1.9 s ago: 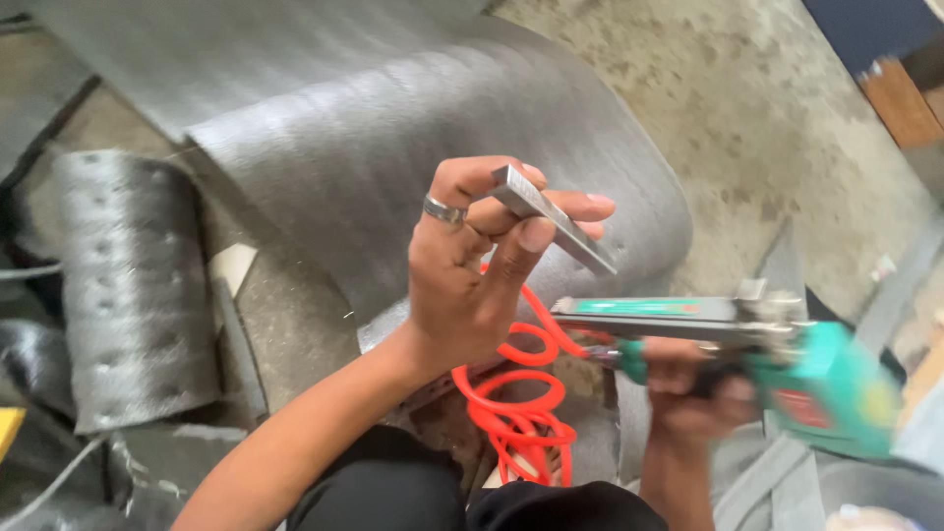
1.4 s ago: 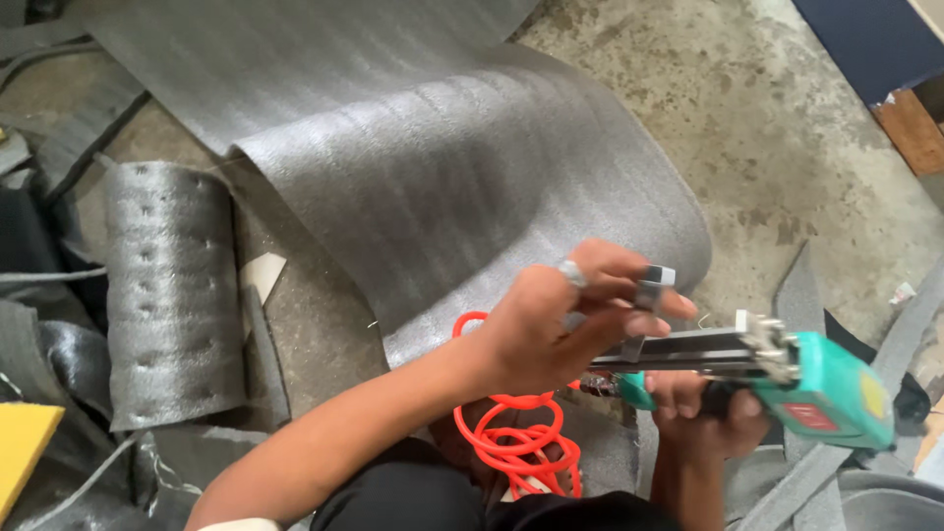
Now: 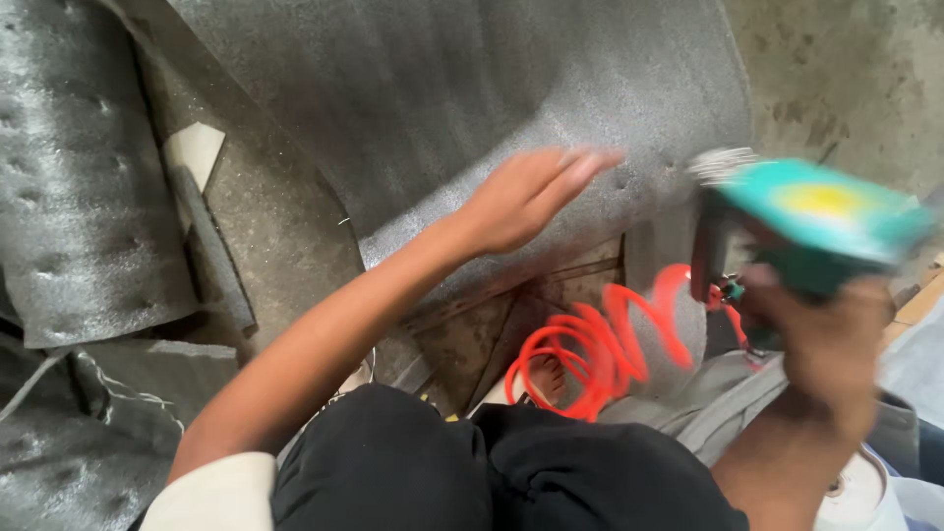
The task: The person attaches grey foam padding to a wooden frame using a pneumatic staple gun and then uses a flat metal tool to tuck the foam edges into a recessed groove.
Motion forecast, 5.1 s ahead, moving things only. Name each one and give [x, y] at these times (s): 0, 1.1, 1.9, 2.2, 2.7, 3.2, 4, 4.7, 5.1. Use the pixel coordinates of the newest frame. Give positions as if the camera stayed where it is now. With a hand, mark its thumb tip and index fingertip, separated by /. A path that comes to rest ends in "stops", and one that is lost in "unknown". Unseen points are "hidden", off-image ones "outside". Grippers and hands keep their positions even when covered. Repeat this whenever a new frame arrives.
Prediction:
teal pneumatic staple gun: [804, 229] [560, 299] [588, 325] [630, 305] [606, 254] [596, 258] [787, 250] [809, 254] [773, 244]
orange coiled air hose: [597, 351] [583, 413] [594, 414] [606, 417] [645, 403] [671, 373] [675, 353] stops
large grey foam sheet: [516, 103] [548, 152] [541, 144] [550, 147] [522, 77] [555, 37] [534, 83] [527, 81] [525, 95]
foam-wrapped wooden frame: [546, 236] [527, 263] [547, 254] [544, 252] [530, 189] [550, 141] [536, 244] [550, 234] [550, 233]
left hand: [575, 175]/[603, 164] [459, 183]/[484, 183] [363, 214]/[385, 206] [382, 241]/[395, 268] [345, 148]/[367, 161] [551, 109]/[556, 50] [685, 226]/[702, 196] [739, 154]/[738, 139] [733, 147]/[740, 124]
right hand: [747, 276]/[763, 255] [559, 337]/[567, 338] [594, 366]/[602, 359] [616, 339]/[633, 344] [599, 284]/[612, 273] [591, 284]/[606, 263] [766, 255]/[763, 261] [781, 259]/[780, 258] [743, 254]/[743, 271]

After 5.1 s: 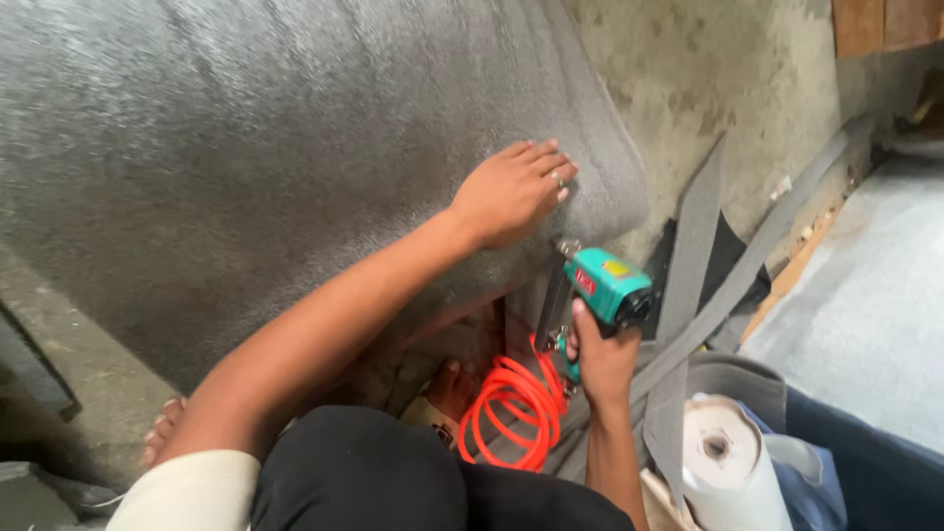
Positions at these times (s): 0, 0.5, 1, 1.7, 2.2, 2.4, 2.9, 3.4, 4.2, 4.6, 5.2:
teal pneumatic staple gun: [602, 292] [546, 325] [494, 335] [386, 387] [333, 421] [395, 330] [329, 326] [271, 340] [546, 292] [621, 273] [624, 253]
orange coiled air hose: [510, 413] [499, 424] [469, 434] [430, 453] [410, 449] [413, 425] [345, 467] [314, 471] [454, 446] [501, 428] [491, 426]
large grey foam sheet: [325, 140] [358, 148] [344, 162] [288, 156] [228, 174] [159, 192] [206, 175] [209, 157] [257, 195] [337, 155] [305, 149]
foam-wrapped wooden frame: [383, 288] [391, 295] [396, 284] [398, 281] [373, 294] [355, 281] [365, 299] [368, 279] [367, 311] [394, 286] [375, 302]
left hand: [561, 198]/[569, 172] [349, 301]/[378, 252] [315, 243]/[352, 206] [268, 213]/[329, 187] [198, 199]/[277, 163] outside [190, 315]/[188, 330] [173, 283]/[189, 316] [272, 312]/[255, 329] [522, 258]/[544, 192] [526, 144]/[532, 111]
right hand: [576, 303]/[577, 318] [523, 350]/[533, 331] [475, 369]/[482, 355] [399, 407]/[388, 377] [357, 441]/[335, 404] [418, 390]/[421, 383] [343, 357]/[358, 368] [287, 366]/[319, 408] [542, 312]/[526, 318] [629, 291]/[595, 285] [627, 269]/[607, 288]

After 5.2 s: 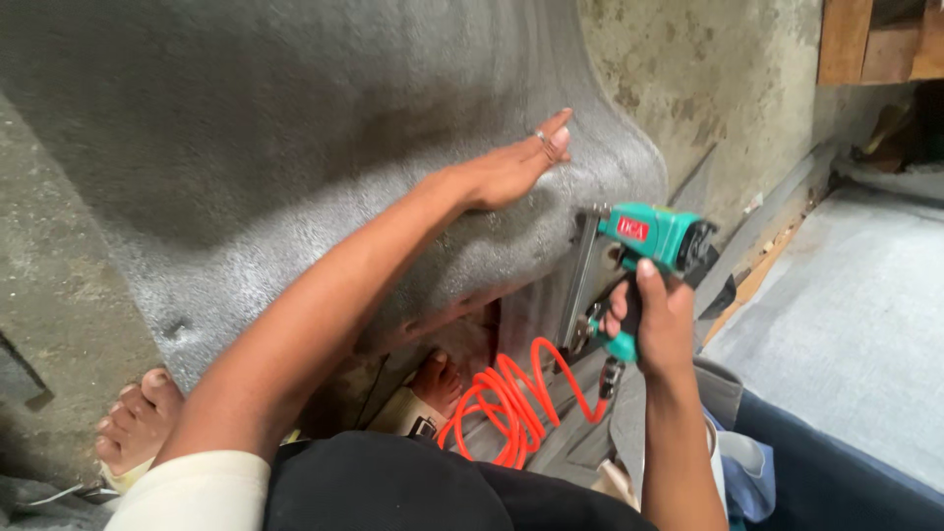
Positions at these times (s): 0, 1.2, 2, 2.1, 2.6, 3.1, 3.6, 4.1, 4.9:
teal pneumatic staple gun: [643, 248] [532, 236] [414, 288] [395, 289] [350, 305] [291, 322] [557, 342] [547, 361] [494, 369]
orange coiled air hose: [509, 407] [471, 412] [400, 452] [394, 452] [392, 462] [376, 466] [528, 411] [540, 422] [561, 439]
large grey foam sheet: [339, 125] [340, 120] [314, 122] [313, 117] [323, 123] [341, 129] [380, 131] [443, 123] [440, 113]
foam-wrapped wooden frame: [383, 288] [390, 282] [396, 277] [396, 274] [403, 278] [409, 271] [437, 276] [451, 227] [440, 208]
left hand: [562, 140]/[560, 113] [314, 233]/[321, 187] [263, 211]/[296, 172] [228, 201]/[288, 168] [182, 197]/[268, 148] [194, 199]/[270, 147] [218, 285]/[199, 243] [231, 186]/[213, 167] [219, 157]/[223, 139]
right hand: [647, 262]/[623, 280] [532, 251]/[525, 270] [431, 302]/[441, 333] [419, 306]/[430, 338] [378, 325]/[396, 352] [322, 347]/[345, 360] [580, 381]/[583, 383] [541, 387]/[563, 351] [478, 305]/[466, 292]

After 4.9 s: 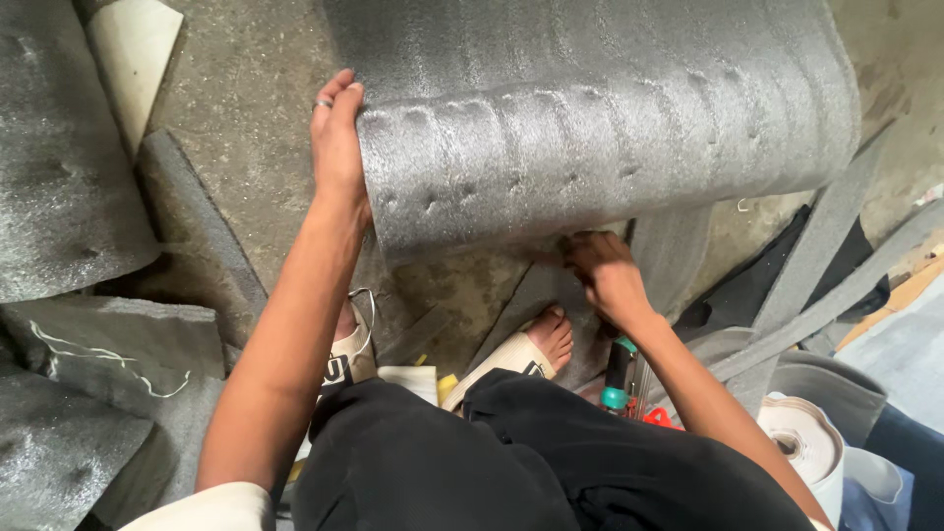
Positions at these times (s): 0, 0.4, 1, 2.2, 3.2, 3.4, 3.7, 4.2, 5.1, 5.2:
large grey foam sheet: [590, 52] [499, 31] outside outside [508, 30] [514, 30] [526, 7] [532, 31] [555, 5] [555, 5]
foam-wrapped wooden frame: [561, 162] [543, 189] [486, 193] [485, 204] [538, 201] [536, 213] [528, 208] [526, 212] [506, 208] [507, 210]
flat dark metal blade: [568, 251] [640, 261] [260, 262] [285, 200] [425, 157] [435, 165] [473, 145] [526, 146] [648, 94] [636, 105]
left hand: [354, 89]/[355, 71] [308, 147]/[299, 99] [368, 157]/[330, 80] [359, 133]/[335, 40] [349, 119]/[331, 70] [348, 119]/[331, 73] [340, 113]/[324, 63] [326, 128]/[306, 83] [310, 130]/[294, 91] [308, 131]/[294, 91]
right hand: [581, 270]/[571, 255] [790, 259]/[743, 249] [280, 279]/[247, 258] [279, 215]/[298, 200] [434, 164]/[455, 165] [462, 174]/[484, 175] [502, 143]/[527, 149] [569, 155]/[581, 164] [672, 119]/[672, 119] [670, 121]/[672, 127]

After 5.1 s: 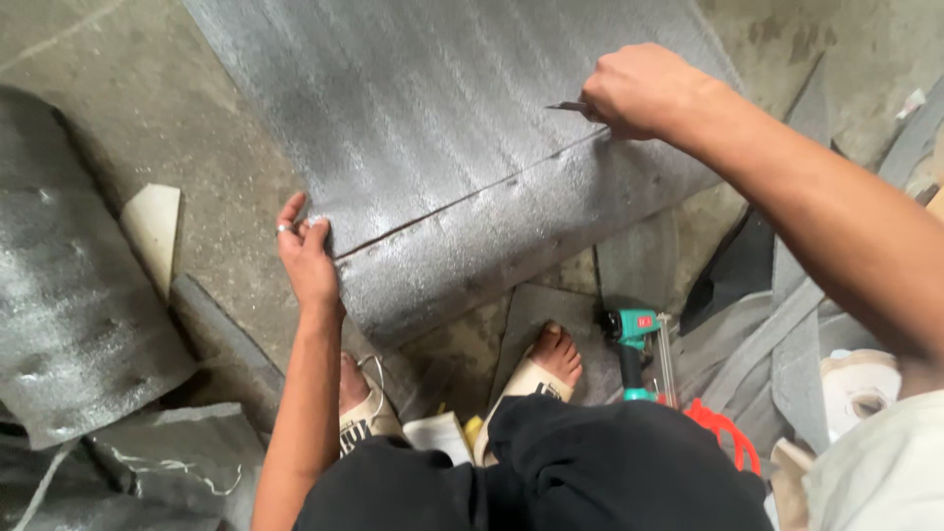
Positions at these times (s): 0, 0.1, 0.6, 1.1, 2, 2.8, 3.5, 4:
foam-wrapped wooden frame: [501, 236] [503, 237] [502, 224] [519, 220] [515, 183] [498, 134] [511, 93] [502, 76]
flat dark metal blade: [578, 108] [570, 120] [671, 46] [706, 53] [797, 116] [755, 134] [758, 94] [755, 95]
left hand: [323, 222]/[305, 196] [322, 223]/[305, 196] [324, 215]/[304, 187] [445, 258]/[447, 216] [474, 287]/[515, 202] [495, 242]/[504, 154] [483, 185]/[503, 57] [468, 140]/[486, 19]
right hand: [606, 122]/[607, 121] [603, 125]/[609, 128] [657, 62]/[661, 65] [695, 68]/[703, 87] [758, 106]/[744, 110] [736, 119]/[725, 111] [739, 76]/[725, 70] [740, 77]/[726, 70]

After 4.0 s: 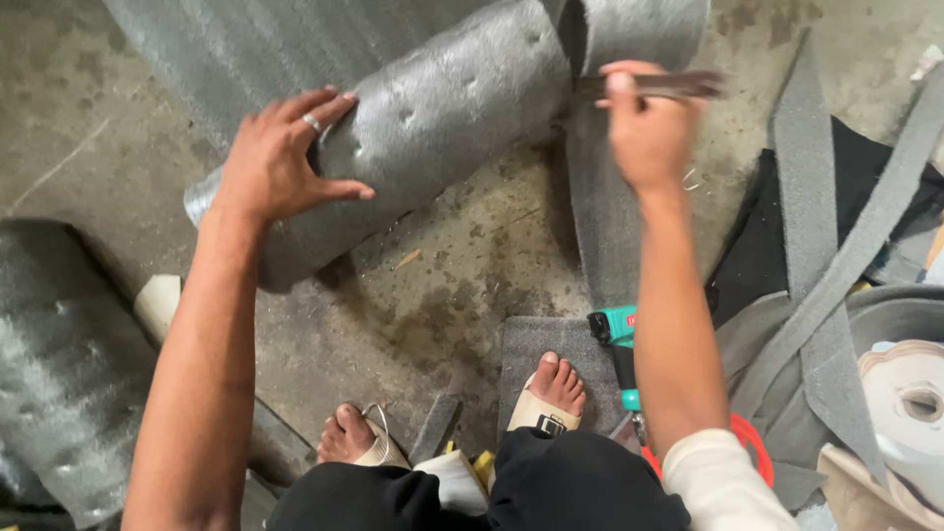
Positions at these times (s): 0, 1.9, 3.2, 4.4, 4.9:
foam-wrapped wooden frame: [383, 140] [278, 329] outside outside outside
flat dark metal blade: [652, 86] hidden [266, 347] [711, 145] [780, 289]
long grey foam strip: [608, 199] [608, 199] [608, 199] [516, 136] [497, 367]
left hand: [368, 204]/[351, 98] [305, 288]/[231, 257] [138, 465]/[98, 463] outside/[262, 465] [445, 364]/[451, 330]

